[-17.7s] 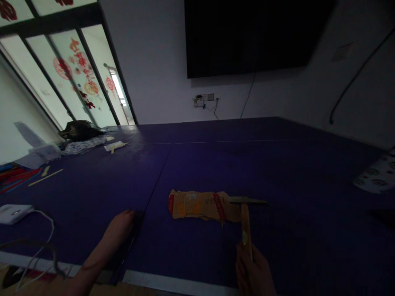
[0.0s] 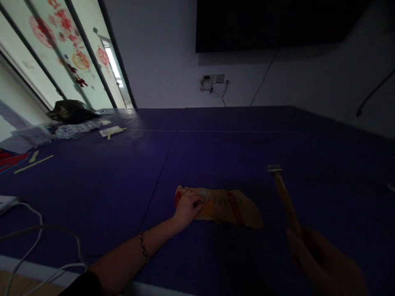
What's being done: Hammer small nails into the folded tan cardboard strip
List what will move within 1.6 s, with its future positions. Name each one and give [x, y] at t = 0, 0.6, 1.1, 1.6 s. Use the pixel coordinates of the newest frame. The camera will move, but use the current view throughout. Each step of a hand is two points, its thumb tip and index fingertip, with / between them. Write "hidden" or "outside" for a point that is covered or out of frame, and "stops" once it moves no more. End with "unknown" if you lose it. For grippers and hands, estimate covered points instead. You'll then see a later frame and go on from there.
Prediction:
wooden-handled hammer: [289, 210] [309, 214] [300, 215] [300, 214]
right hand: [284, 232]/[282, 236] [296, 207]/[302, 214] [290, 210]/[297, 218] [290, 211]/[297, 219]

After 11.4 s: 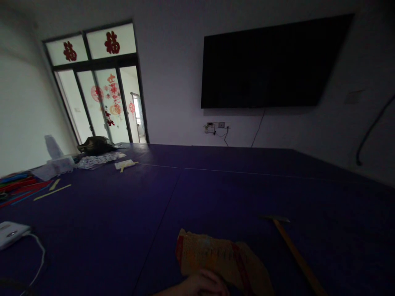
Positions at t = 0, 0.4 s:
left hand: [213, 270]/outside [220, 274]/[235, 295]

